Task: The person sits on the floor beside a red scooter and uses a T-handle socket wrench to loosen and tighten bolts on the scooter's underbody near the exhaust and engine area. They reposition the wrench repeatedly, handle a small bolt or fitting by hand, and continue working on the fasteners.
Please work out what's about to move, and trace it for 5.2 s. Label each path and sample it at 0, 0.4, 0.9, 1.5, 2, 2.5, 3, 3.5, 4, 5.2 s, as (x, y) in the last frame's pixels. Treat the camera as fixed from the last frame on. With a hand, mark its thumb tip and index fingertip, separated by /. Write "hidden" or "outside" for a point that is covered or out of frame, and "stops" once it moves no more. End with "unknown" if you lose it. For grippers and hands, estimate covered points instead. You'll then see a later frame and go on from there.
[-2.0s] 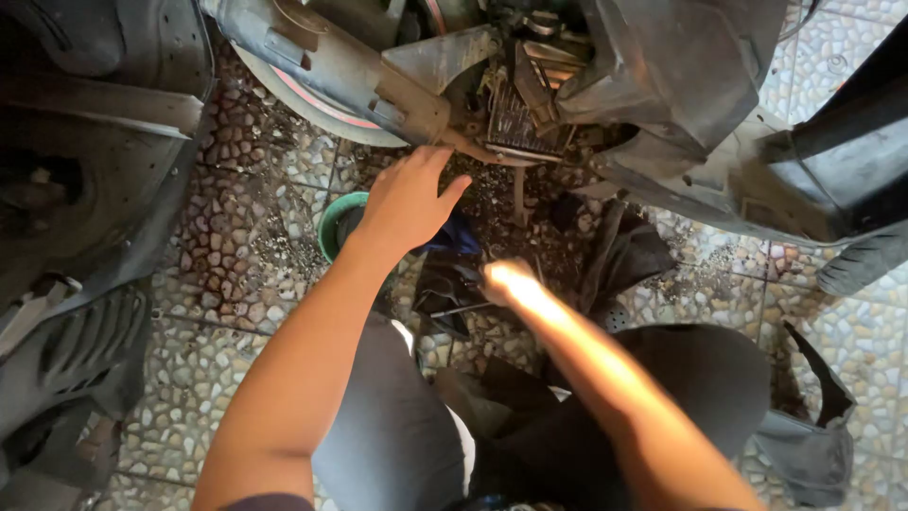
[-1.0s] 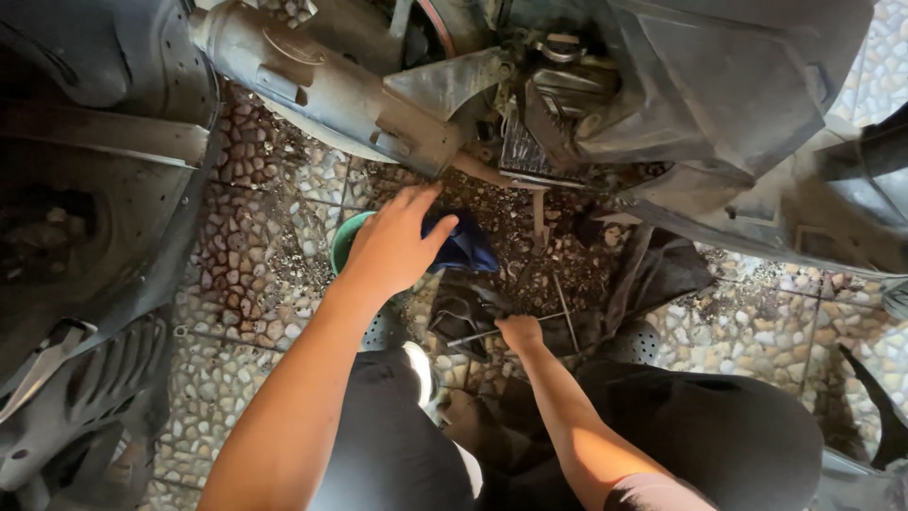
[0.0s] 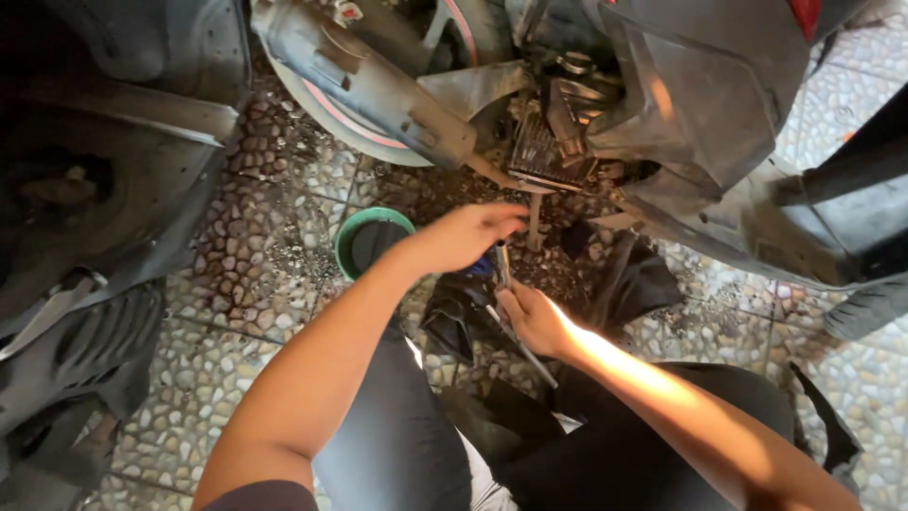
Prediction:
steel T-handle socket wrench: (511, 305) (549, 294) (559, 262) (528, 219) (522, 199) (516, 188) (543, 168) (582, 215) (556, 209) (552, 208)
small metal bolt: hidden hidden hidden hidden hidden hidden (661, 158) (650, 173) (639, 216) (631, 219)
left hand: (514, 226)/(527, 212) (556, 271)/(586, 256) (556, 263)/(576, 242) (523, 225)/(529, 203) (517, 206)/(523, 188) (517, 196)/(521, 175) (547, 184)/(552, 168) (604, 218)/(613, 200) (597, 237)/(606, 216) (594, 240)/(604, 210)
right hand: (503, 292)/(507, 304) (530, 290)/(518, 299) (538, 271)/(523, 271) (515, 320)/(515, 320) (484, 324)/(475, 315) (503, 285)/(507, 286) (667, 168)/(671, 143) (655, 177)/(647, 160) (640, 214)/(638, 198) (641, 219)/(643, 203)

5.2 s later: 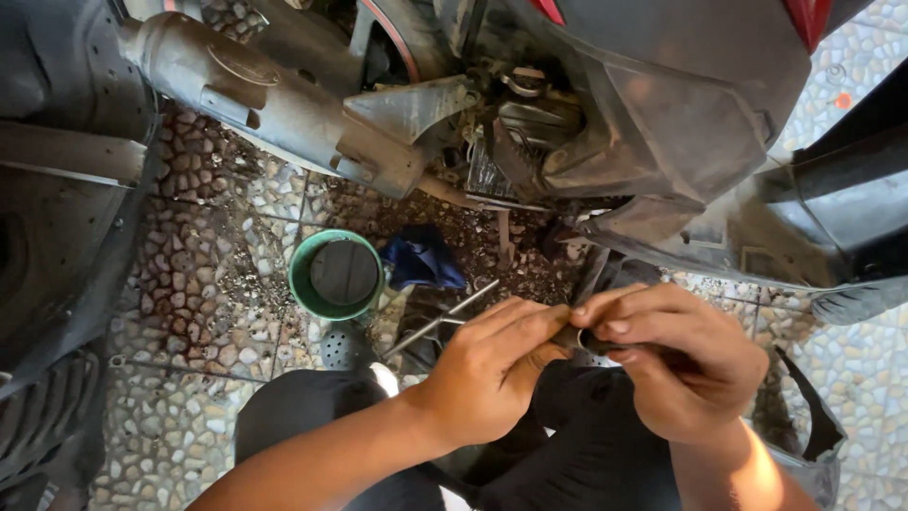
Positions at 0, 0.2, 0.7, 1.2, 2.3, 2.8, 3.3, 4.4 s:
steel T-handle socket wrench: (497, 326) (490, 326) (476, 319) (510, 323) (520, 319) (517, 316) (518, 311) (509, 342)
small metal bolt: (600, 342) (595, 338) (580, 306) (597, 337) (591, 339) (593, 337) (587, 326) (564, 351)
left hand: (557, 350)/(566, 317) (557, 348)/(567, 315) (542, 327)/(557, 289) (559, 344)/(570, 311) (557, 341)/(568, 307) (555, 336)/(565, 305) (559, 336)/(571, 299) (539, 395)/(557, 349)
right hand: (613, 341)/(615, 324) (605, 331)/(603, 318) (591, 309)/(591, 295) (616, 320)/(628, 311) (609, 345)/(623, 344) (601, 353)/(606, 330) (588, 380)/(622, 363) (563, 355)/(592, 343)

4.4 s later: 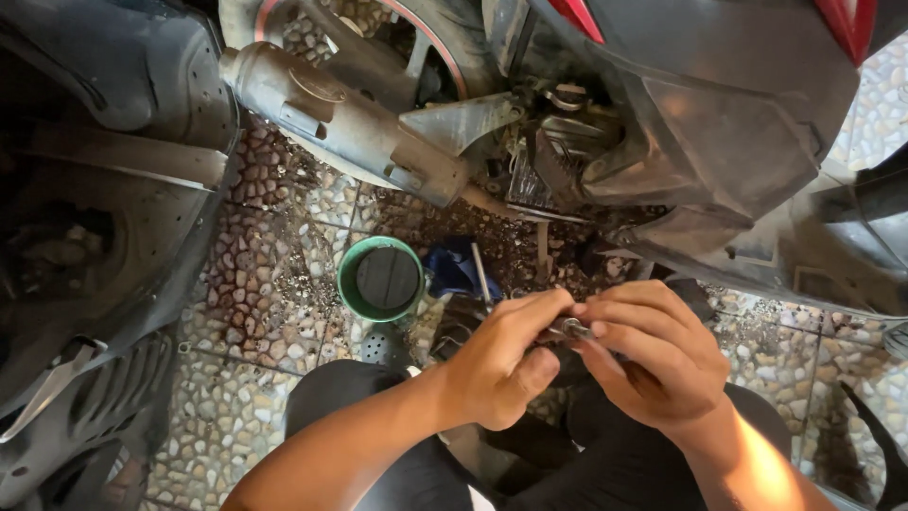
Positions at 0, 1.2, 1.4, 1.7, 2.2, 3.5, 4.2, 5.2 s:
steel T-handle socket wrench: (525, 315) (534, 307) (538, 301) (543, 309) (542, 309) (529, 319) (508, 320) (458, 321)
small metal bolt: (576, 329) (573, 309) hidden hidden hidden hidden hidden hidden
left hand: (547, 355)/(571, 330) (557, 315)/(537, 341) (552, 311)/(529, 342) (549, 301)/(534, 336) (545, 292)/(539, 330) (539, 269)/(549, 307) (515, 250)/(535, 289) (463, 214)/(471, 276)
right hand: (576, 336)/(601, 320) (575, 320)/(585, 308) (600, 308)/(578, 296) (547, 356)/(553, 305) (586, 303)/(574, 292) (544, 313)/(574, 284) (543, 316)/(555, 288) (447, 367)/(449, 340)

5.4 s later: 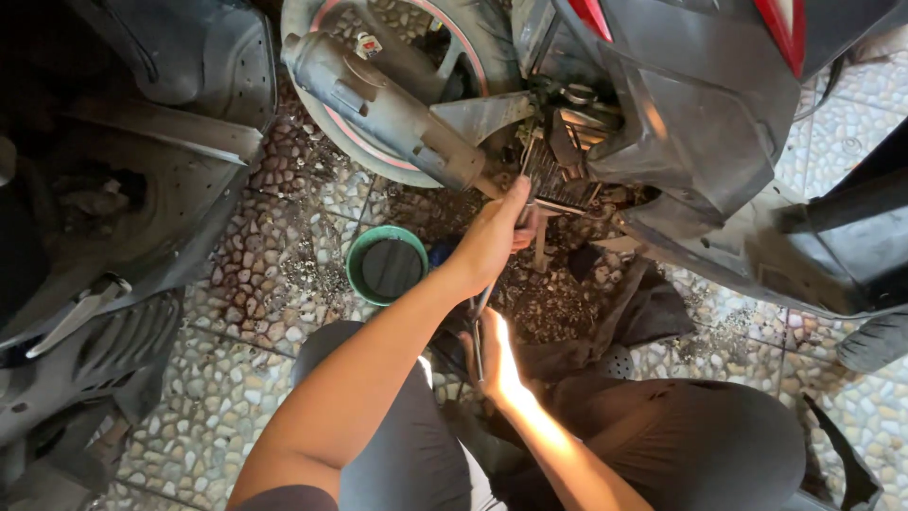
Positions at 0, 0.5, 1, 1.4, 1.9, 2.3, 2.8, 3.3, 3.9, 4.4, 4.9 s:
steel T-handle socket wrench: (494, 277) (496, 246) (518, 233) (522, 231) (533, 221) (538, 223) (545, 220) (547, 223) (533, 220) (534, 209) (531, 218)
left hand: (521, 183)/(528, 225) (524, 162)/(537, 173) (551, 138)/(554, 154) (549, 133)/(544, 143) (549, 141)/(552, 136) (552, 138)/(552, 148) (559, 142)/(561, 149) (559, 147)/(560, 150) (555, 147)/(552, 163) (548, 122)/(544, 120) (547, 129)/(543, 124)
right hand: (468, 335)/(477, 307) (466, 328)/(476, 304) (491, 322)/(490, 307) (507, 300)/(488, 303) (533, 277)/(510, 288) (547, 268)/(526, 284) (560, 264)/(540, 280) (564, 268)/(547, 283) (547, 263)/(531, 281) (534, 276)/(516, 296) (526, 282)/(510, 302)

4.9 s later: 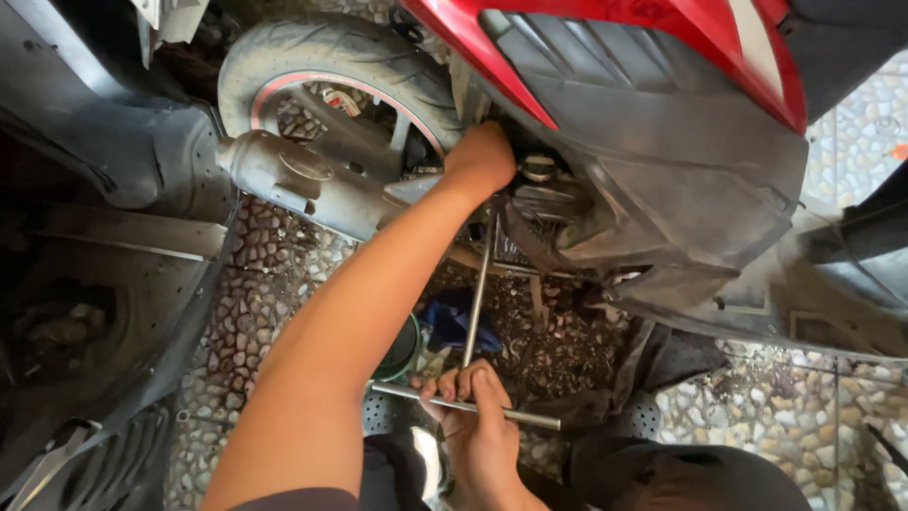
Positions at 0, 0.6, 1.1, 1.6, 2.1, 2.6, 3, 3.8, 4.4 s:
steel T-handle socket wrench: (481, 284) (475, 291) (472, 293) (477, 290) (479, 292) (482, 293) (495, 282) (510, 282) (513, 269)
left hand: (501, 151)/(498, 143) (511, 166)/(492, 145) (497, 175)/(488, 162) (501, 168)/(502, 155) (500, 168)/(508, 151) (508, 160)/(507, 148) (512, 154)/(507, 144) (518, 153)/(510, 149) (532, 142)/(518, 144)
right hand: (483, 366)/(467, 393) (462, 387)/(450, 413) (465, 385)/(449, 411) (469, 380)/(451, 408) (477, 379)/(462, 409) (486, 375)/(471, 403) (490, 386)/(479, 415) (514, 375)/(502, 404) (489, 342)/(482, 375)

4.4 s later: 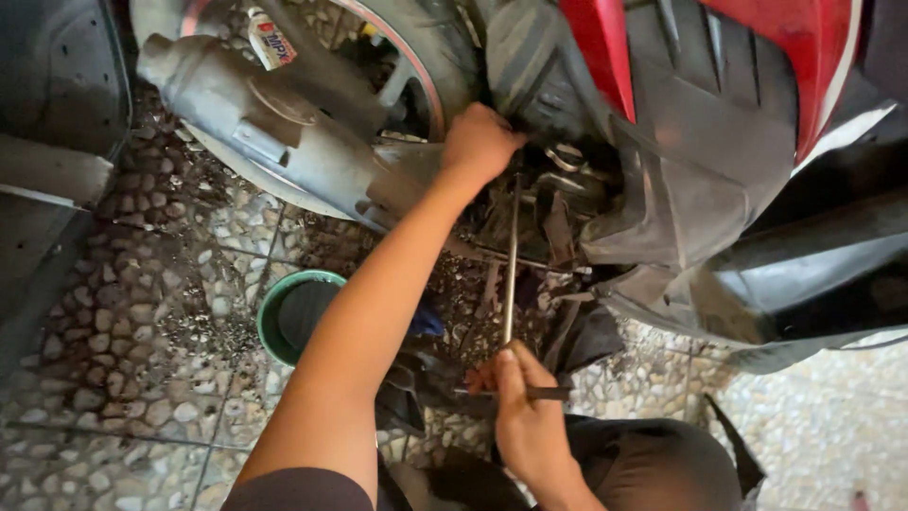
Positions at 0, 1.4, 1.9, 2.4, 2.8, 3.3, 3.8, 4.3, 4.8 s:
steel T-handle socket wrench: (512, 270) (506, 254) (505, 289) (492, 296) (503, 271) (489, 299) (537, 253) (530, 262) (493, 253)
left hand: (528, 137)/(508, 136) (517, 140)/(514, 130) (510, 247)/(524, 246) (486, 229)/(486, 231) (490, 227)/(492, 230) (496, 218)/(499, 222) (532, 215)/(540, 221) (533, 222)/(536, 228) (515, 198)/(517, 212)
right hand: (503, 349)/(492, 383) (509, 333)/(496, 338) (497, 335)/(482, 347) (461, 499)/(477, 459) (455, 465)/(420, 442) (562, 399)/(570, 383) (576, 348)/(569, 338) (512, 337)/(470, 308) (526, 379)/(532, 338)

